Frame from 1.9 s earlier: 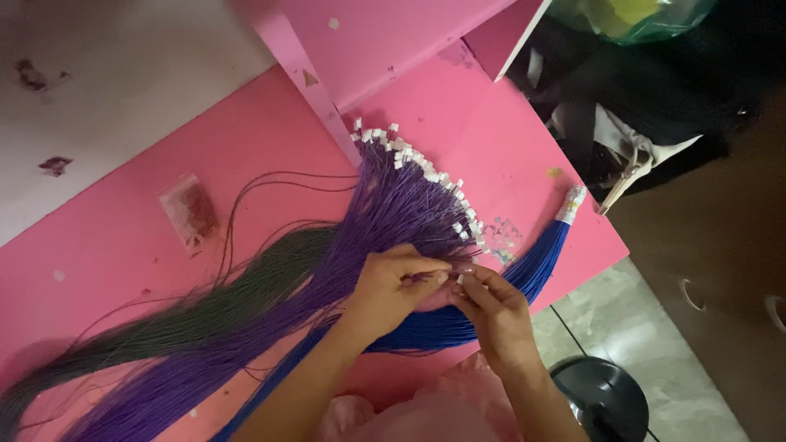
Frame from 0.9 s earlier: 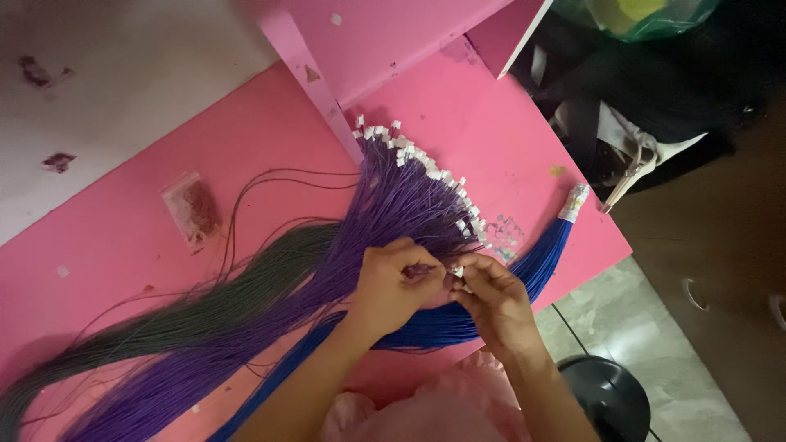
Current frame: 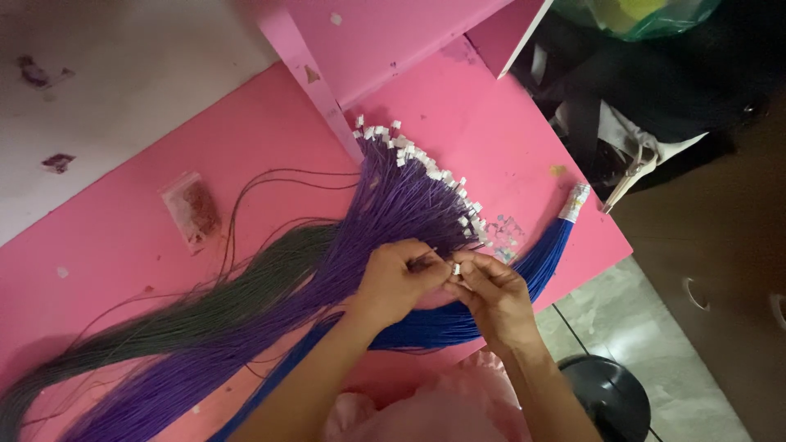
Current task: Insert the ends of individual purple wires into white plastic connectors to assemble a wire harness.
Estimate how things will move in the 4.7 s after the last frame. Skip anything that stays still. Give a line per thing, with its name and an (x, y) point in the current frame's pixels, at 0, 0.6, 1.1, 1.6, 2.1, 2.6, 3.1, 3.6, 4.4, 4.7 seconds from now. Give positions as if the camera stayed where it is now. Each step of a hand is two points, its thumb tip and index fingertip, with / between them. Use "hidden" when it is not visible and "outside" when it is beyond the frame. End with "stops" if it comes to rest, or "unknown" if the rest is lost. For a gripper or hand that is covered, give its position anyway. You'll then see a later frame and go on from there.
white connector on purple wire: hidden hidden hidden (464, 269) (460, 270) (461, 267) (463, 266) (461, 266) (470, 255) (471, 253)
left hand: (444, 269)/(438, 269) (435, 265)/(440, 250) (446, 282)/(445, 267) (446, 263)/(439, 259) (447, 264)/(441, 260) (450, 266)/(441, 262) (453, 267)/(445, 260) (453, 266)/(446, 263) (441, 276)/(449, 261) (443, 275)/(442, 267)
right hand: (470, 267)/(460, 257) (483, 270)/(476, 257) (483, 264)/(471, 257) (483, 266)/(468, 260) (478, 272)/(466, 259) (474, 270)/(467, 257) (478, 268)/(470, 254) (474, 265)/(468, 257) (484, 267)/(481, 255) (487, 271)/(479, 262)

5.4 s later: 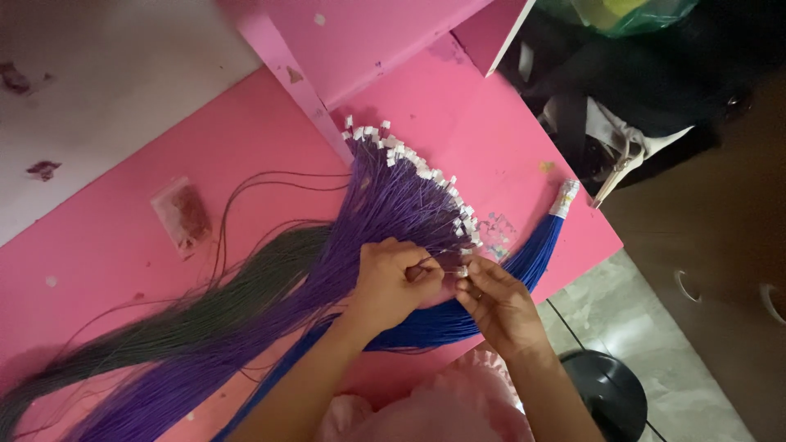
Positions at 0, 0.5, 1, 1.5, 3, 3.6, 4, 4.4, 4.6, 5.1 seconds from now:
white connector on purple wire: (462, 271) (461, 268) (458, 267) (461, 253) hidden hidden hidden hidden hidden hidden
white connector on purple wire: hidden hidden hidden hidden (458, 272) (458, 272) (456, 272) (454, 268) (457, 262) (465, 252)
left hand: (438, 274)/(428, 273) (441, 272)/(432, 271) (445, 269)/(439, 266) (436, 269)/(437, 259) (444, 277)/(436, 277) (448, 275)/(439, 272) (446, 270)/(440, 267) (442, 268)/(437, 269) (444, 270)/(443, 264) (437, 278)/(448, 256)

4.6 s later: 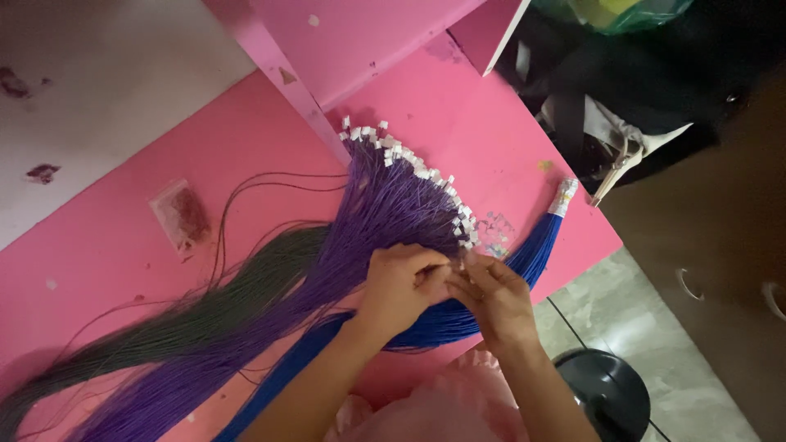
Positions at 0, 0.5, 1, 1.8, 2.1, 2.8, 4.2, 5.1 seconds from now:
blue wire bundle: (432, 327) (432, 327) (432, 327) (432, 327) (432, 327) (432, 327) (456, 377) (401, 379)
white paper wrapper: (562, 198) (562, 198) (562, 198) (562, 198) (562, 198) (562, 198) (488, 225) (473, 233)
white connector on purple wire: hidden (469, 282) (458, 277) (453, 277) (450, 272) hidden hidden hidden
left hand: (444, 273)/(443, 267) (437, 280)/(448, 258) (446, 284)/(438, 280) (444, 285)/(431, 289) (444, 279)/(433, 283) (413, 263)/(430, 227) (483, 259)/(476, 250) (354, 240)/(356, 217)
right hand: (476, 261)/(464, 260) (477, 282)/(471, 274) (472, 273)/(458, 270) (467, 272)/(455, 269) (463, 269)/(453, 267) (547, 213)/(583, 201) (493, 247)/(497, 221) (475, 271)/(474, 235)

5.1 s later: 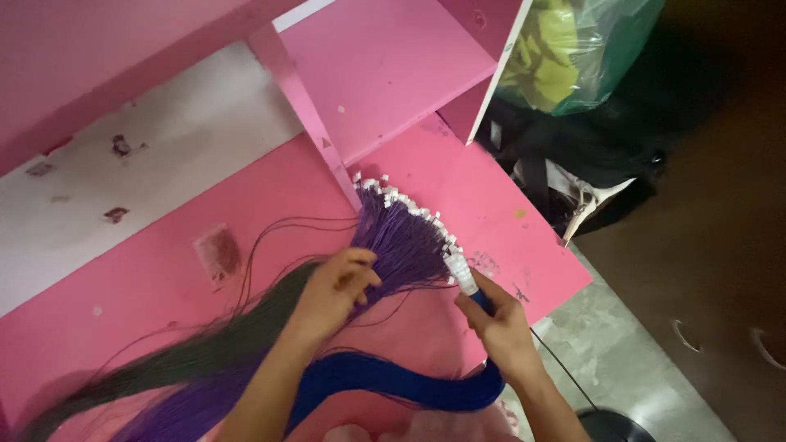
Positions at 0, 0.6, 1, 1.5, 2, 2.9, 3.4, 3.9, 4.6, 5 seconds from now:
blue wire bundle: (399, 383) (392, 383) (393, 386) (395, 387) (387, 389) (358, 374) (335, 362) (329, 354) (315, 363) (312, 364)
white paper wrapper: (462, 274) (438, 271) (417, 284) (409, 274) (222, 207) stops
left hand: (365, 275)/(368, 258) (242, 213)/(210, 178) (420, 307)/(392, 235) (398, 286)/(397, 261) (273, 242)/(262, 229) (231, 405)/(210, 370) (458, 328)/(450, 271) (464, 316)/(466, 322) (446, 304)/(443, 302) (446, 302)/(444, 296)
right hand: (461, 299)/(461, 273) (451, 293)/(444, 273) (426, 300)/(437, 277) (414, 311)/(413, 302) (454, 296)/(449, 302) (491, 277)/(469, 300) (468, 290)/(448, 290) (474, 276)/(454, 275) (460, 310)/(460, 304) (465, 299)/(454, 299)

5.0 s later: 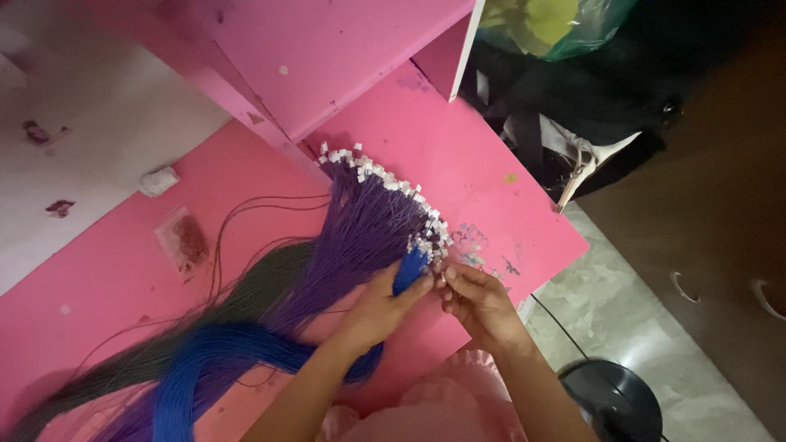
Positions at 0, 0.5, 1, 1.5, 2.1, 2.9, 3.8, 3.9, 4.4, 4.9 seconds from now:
left hand: (429, 280)/(428, 270) (422, 285)/(416, 287) (421, 283)/(413, 285) (423, 280)/(416, 281) (409, 266)/(410, 270) (420, 270)/(414, 268) (418, 276)/(411, 270) (417, 277)/(411, 271) (423, 282)/(414, 278) (416, 271)/(413, 268)
right hand: (452, 272)/(440, 271) (453, 268)/(437, 267) (451, 268)/(436, 268) (453, 264)/(438, 268) (452, 284)/(438, 286) (443, 266)/(438, 259) (424, 276)/(424, 264) (427, 276)/(424, 259) (434, 273)/(433, 265) (445, 270)/(441, 266)

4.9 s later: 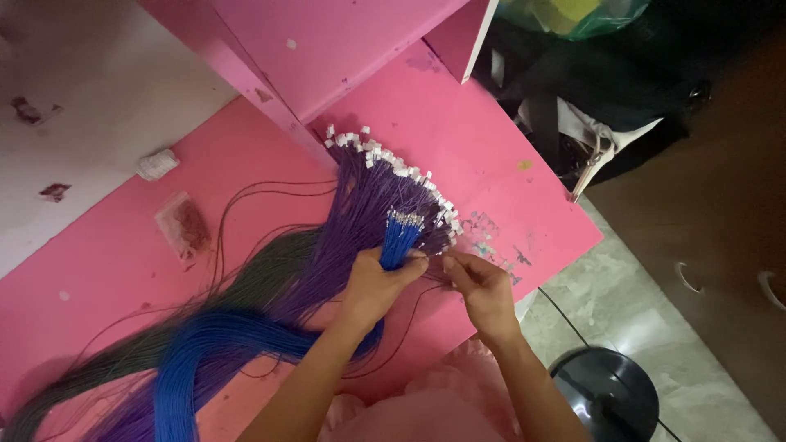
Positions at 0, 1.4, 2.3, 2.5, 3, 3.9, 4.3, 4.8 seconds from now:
white connector on purple wire: hidden hidden (453, 242) (448, 249) (450, 263) (449, 282) hidden hidden
left hand: (421, 262)/(417, 258) (430, 271)/(424, 281) (412, 258)/(412, 259) (414, 259)/(412, 258) (435, 264)/(425, 257) (410, 247)/(413, 254) (410, 249)/(408, 244) (432, 264)/(426, 262)
right hand: (450, 261)/(446, 256) (453, 269)/(444, 265) (452, 236)/(460, 236) (453, 241)/(460, 242) (460, 253)/(453, 252) (454, 276)/(452, 282) (452, 244)/(461, 241) (460, 257)/(460, 238)

